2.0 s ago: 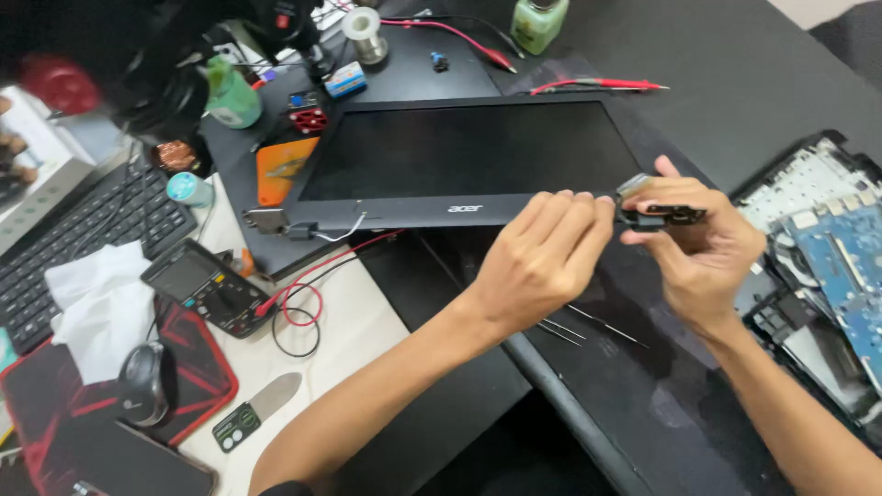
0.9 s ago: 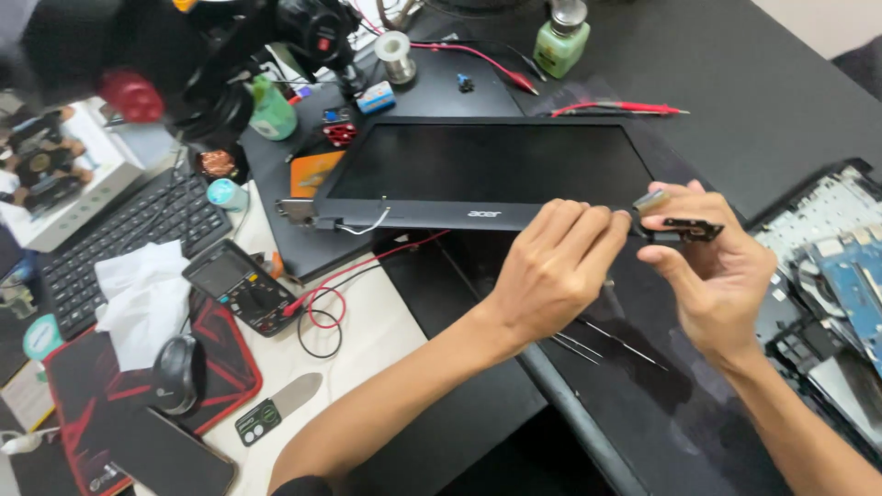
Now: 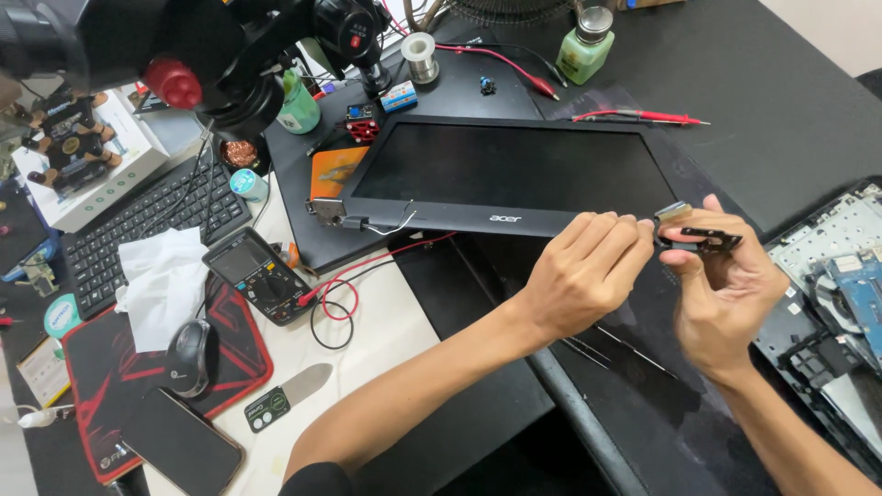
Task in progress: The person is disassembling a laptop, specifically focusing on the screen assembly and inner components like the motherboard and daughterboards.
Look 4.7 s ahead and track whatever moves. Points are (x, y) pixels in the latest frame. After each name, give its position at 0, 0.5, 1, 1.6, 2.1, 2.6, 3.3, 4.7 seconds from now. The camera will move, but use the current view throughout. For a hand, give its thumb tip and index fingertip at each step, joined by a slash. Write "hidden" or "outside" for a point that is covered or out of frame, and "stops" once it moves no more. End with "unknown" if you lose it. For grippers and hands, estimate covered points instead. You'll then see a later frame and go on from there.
Acer laptop screen assembly: (513, 176) (511, 173) (508, 172) (516, 183) (519, 190) (531, 197) (524, 193) (553, 180)
left hand: (637, 249)/(645, 221) (628, 250)/(640, 217) (623, 256)/(640, 221) (628, 262)/(641, 233) (617, 279)/(619, 269) (425, 209)/(414, 208) (392, 237)/(399, 245) (385, 245)/(390, 225)
right hand: (666, 240)/(676, 237) (667, 242)/(681, 229) (698, 219)/(699, 215) (712, 200)/(662, 228) (663, 220)/(644, 209) (666, 224)/(642, 210) (670, 221)/(650, 199) (750, 124)/(723, 100)

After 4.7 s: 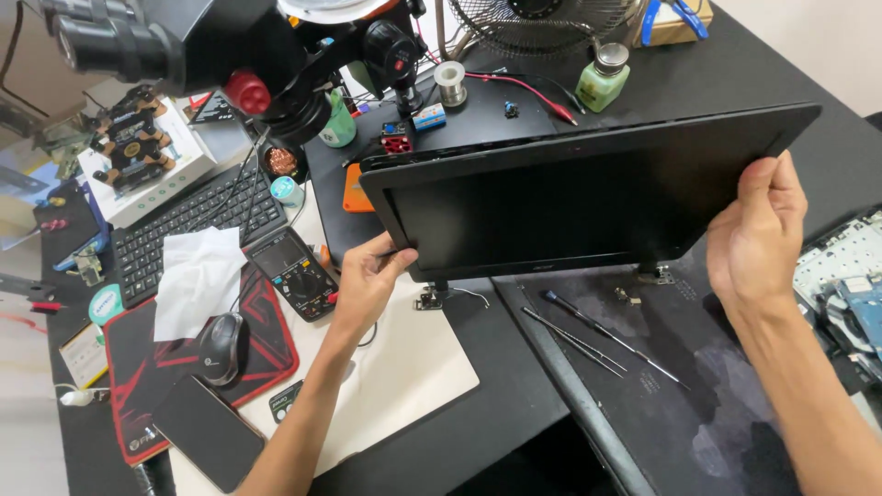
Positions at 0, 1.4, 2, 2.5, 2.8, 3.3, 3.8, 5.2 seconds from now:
Acer laptop screen assembly: (579, 200) (541, 199) (571, 216) (569, 210) (563, 210) (583, 218) (602, 216) (579, 220)
left hand: (415, 253)/(421, 235) (793, 127)/(797, 104) (789, 164)/(814, 133) (760, 159)/(730, 154) (688, 162)/(685, 155) (614, 185)/(617, 172) (580, 197)/(586, 185) (472, 200)/(475, 188)
right hand: (764, 157)/(739, 135) (721, 197)/(725, 170) (766, 181)/(771, 158) (776, 176)/(753, 192) (775, 176)/(753, 193) (796, 182)/(780, 200) (801, 188)/(785, 199) (800, 184)/(783, 189)

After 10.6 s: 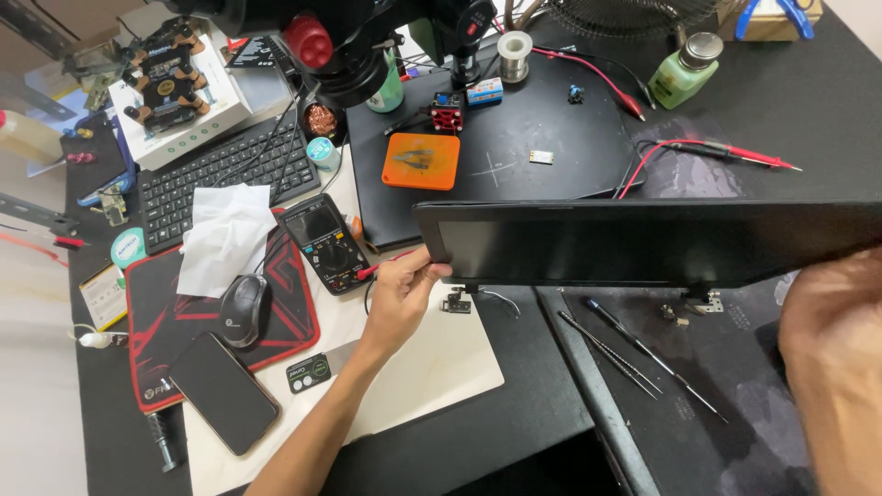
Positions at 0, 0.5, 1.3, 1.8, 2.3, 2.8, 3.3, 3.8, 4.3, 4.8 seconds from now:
Acer laptop screen assembly: (641, 244) (639, 237) (636, 238) (635, 232) (628, 229) (619, 210) (617, 192) (614, 193) (592, 187) (570, 208)
left hand: (444, 266)/(451, 254) (452, 280)/(463, 265) (458, 280)/(464, 267) (455, 279)/(463, 267) (456, 278)/(462, 267) (454, 275)/(459, 266) (456, 277)/(460, 259) (456, 281)/(461, 260) (452, 283)/(459, 258) (447, 272)/(459, 255)

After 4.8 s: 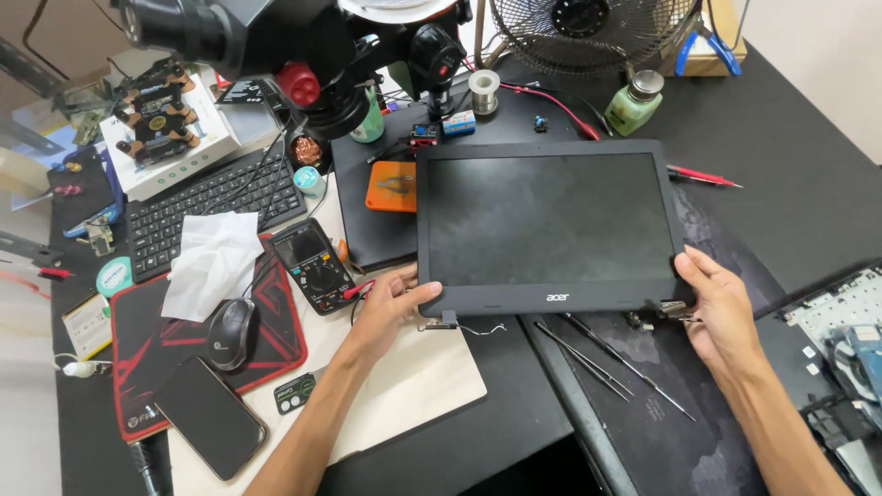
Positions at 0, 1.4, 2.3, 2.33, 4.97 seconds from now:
Acer laptop screen assembly: (549, 225) (542, 207) (542, 211) (542, 210) (525, 203)
small metal and plastic hinge fragments: (639, 322) hidden (641, 317) (639, 316) (407, 236)
left hand: (437, 288)/(447, 272) (432, 279)/(430, 259) (434, 287)/(426, 258) (434, 287)/(426, 258) (767, 329)/(770, 323)
right hand: (681, 257)/(663, 243) (643, 341)/(633, 301) (639, 331)/(629, 302) (635, 331)/(626, 302) outside

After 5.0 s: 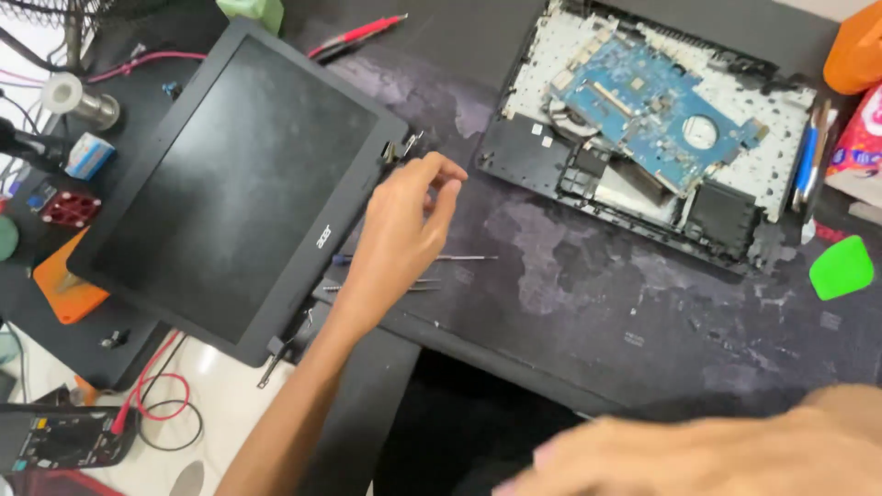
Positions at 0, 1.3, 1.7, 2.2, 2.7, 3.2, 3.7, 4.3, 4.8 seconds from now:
blue laptop motherboard: (655, 110) (727, 72) (750, 60) outside (601, 115) (579, 88) (519, 119) stops
laptop palmrest with metal keyboard plate: (641, 145) (730, 130) (699, 140) (545, 140) (346, 221) (332, 259) (324, 262) (320, 283) (338, 261)
laptop cooling fan: (569, 116) (569, 116) (569, 116) (569, 116) (569, 116) (569, 116) (569, 116) (330, 192) (467, 63)
left hand: (458, 178)/(459, 171) (652, 188)/(657, 172) (633, 193)/(649, 170) (450, 234)/(452, 176) (303, 305)/(310, 249) (299, 306)/(324, 253) (309, 307)/(340, 255) (318, 312)/(344, 256) (307, 309)/(340, 264)
right hand: (717, 439)/(663, 336) (738, 146)/(788, 55) (746, 150)/(815, 46) (867, 136)/outside (613, 185)/(651, 105) (602, 143)/(612, 104) (536, 107)/(543, 62) (310, 240)/(261, 178) (460, 48)/(429, 76)

